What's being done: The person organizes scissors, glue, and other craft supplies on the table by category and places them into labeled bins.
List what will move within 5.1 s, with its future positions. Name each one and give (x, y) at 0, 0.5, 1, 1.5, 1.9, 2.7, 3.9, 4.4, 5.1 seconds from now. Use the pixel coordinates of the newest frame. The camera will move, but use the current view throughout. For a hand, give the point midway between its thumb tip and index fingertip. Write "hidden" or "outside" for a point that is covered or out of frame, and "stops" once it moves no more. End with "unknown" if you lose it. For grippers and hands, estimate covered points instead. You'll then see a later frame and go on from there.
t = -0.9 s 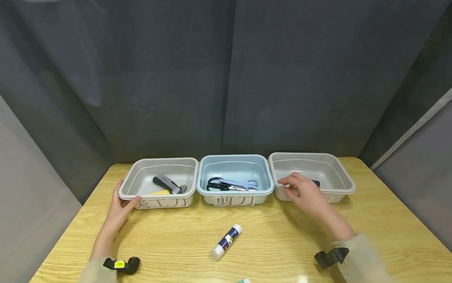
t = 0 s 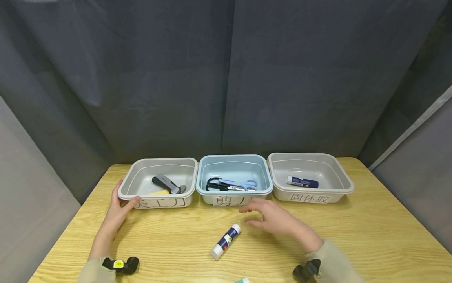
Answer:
blue glue stick with white ends: (226, 241) (226, 241) (226, 241) (226, 241) (227, 240) (235, 224) (259, 197) (274, 187) (281, 183)
right hand: (249, 214) (240, 225) (236, 230) (237, 231) (237, 230) (247, 217) (271, 194) (285, 186) (291, 181)

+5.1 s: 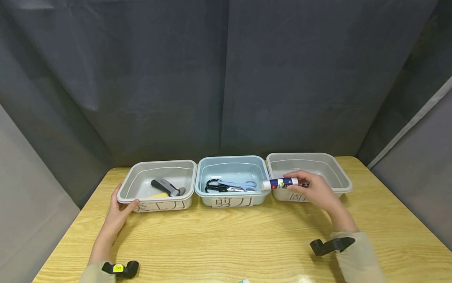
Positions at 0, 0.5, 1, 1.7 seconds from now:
blue glue stick with white ends: (280, 183) (286, 174) (294, 169) (296, 168)
right hand: (290, 181) (297, 172) (303, 168) (305, 167)

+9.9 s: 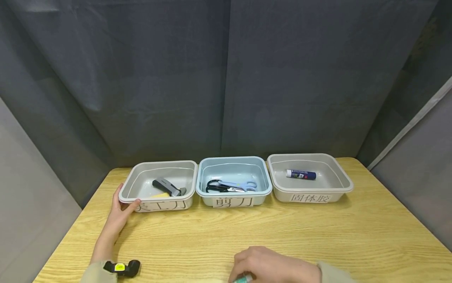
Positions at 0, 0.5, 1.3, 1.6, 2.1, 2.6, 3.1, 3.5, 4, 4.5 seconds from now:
teal glue stick with white cap: (242, 280) (242, 263) (261, 227) (268, 215) (278, 200) (284, 189) (288, 183) (292, 178) (293, 176) (295, 174)
right hand: (241, 281) (249, 260) (267, 227) (275, 215) (284, 201) (291, 191) (294, 185) (298, 180) (299, 177) (301, 176)

